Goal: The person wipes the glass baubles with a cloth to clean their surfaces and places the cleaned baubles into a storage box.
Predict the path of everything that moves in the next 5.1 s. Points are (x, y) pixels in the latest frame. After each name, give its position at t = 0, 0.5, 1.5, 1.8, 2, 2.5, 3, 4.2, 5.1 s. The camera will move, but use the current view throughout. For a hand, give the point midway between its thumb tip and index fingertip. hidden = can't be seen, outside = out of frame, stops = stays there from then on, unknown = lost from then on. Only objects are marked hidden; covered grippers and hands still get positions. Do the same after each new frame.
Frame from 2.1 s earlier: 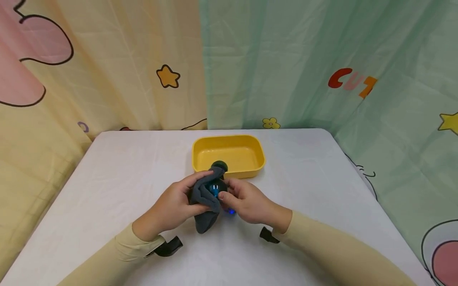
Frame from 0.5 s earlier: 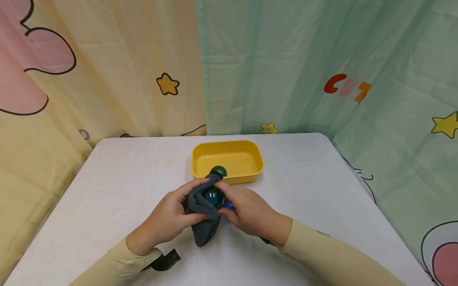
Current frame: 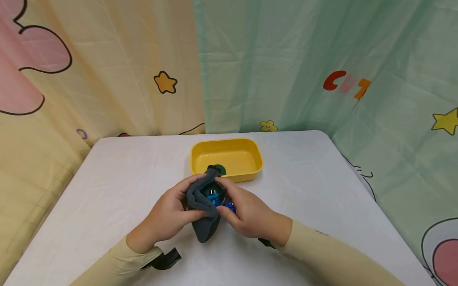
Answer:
dark gray cloth: (202, 207) (203, 206) (205, 204) (204, 202) (204, 202) (206, 203) (205, 197) (207, 199) (207, 199)
left hand: (207, 194) (207, 195) (209, 191) (209, 189) (208, 189) (211, 189) stops
right hand: (212, 196) (214, 196) (217, 192) (217, 191) (217, 191) (218, 190) stops

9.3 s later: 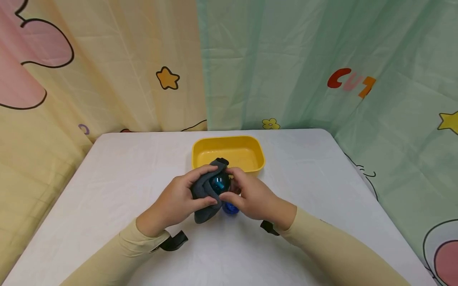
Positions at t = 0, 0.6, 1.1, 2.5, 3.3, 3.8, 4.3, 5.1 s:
dark gray cloth: (206, 191) (206, 191) (208, 201) (208, 206) (207, 204) (210, 208) (208, 203) (206, 203)
teal glass bauble: (220, 184) (219, 183) (223, 191) (221, 196) (220, 194) (224, 196) (221, 192) (220, 192)
left hand: (216, 185) (214, 183) (218, 190) (217, 196) (216, 194) (219, 195) (216, 191) (214, 191)
right hand: (218, 188) (220, 186) (222, 187) (222, 198) (222, 198) (222, 199) (221, 194) (219, 193)

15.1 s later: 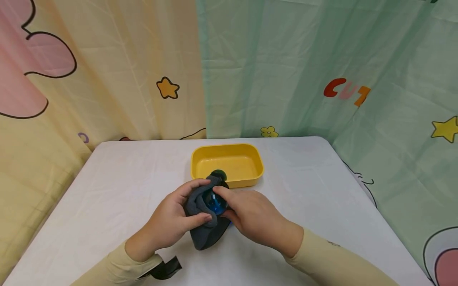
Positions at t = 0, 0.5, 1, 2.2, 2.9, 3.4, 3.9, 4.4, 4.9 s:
dark gray cloth: (203, 213) (203, 213) (203, 215) (204, 216) (200, 214) (185, 204) (180, 204) (181, 206) (184, 207)
teal glass bauble: (216, 202) (217, 202) (217, 202) (218, 204) (216, 200) (232, 170) (236, 160) (232, 165) (233, 167)
left hand: (210, 199) (210, 201) (210, 200) (211, 202) (204, 198) (182, 192) (176, 192) (177, 195) (182, 197)
right hand: (216, 204) (215, 202) (215, 205) (215, 203) (214, 199) (231, 170) (232, 163) (229, 167) (231, 169)

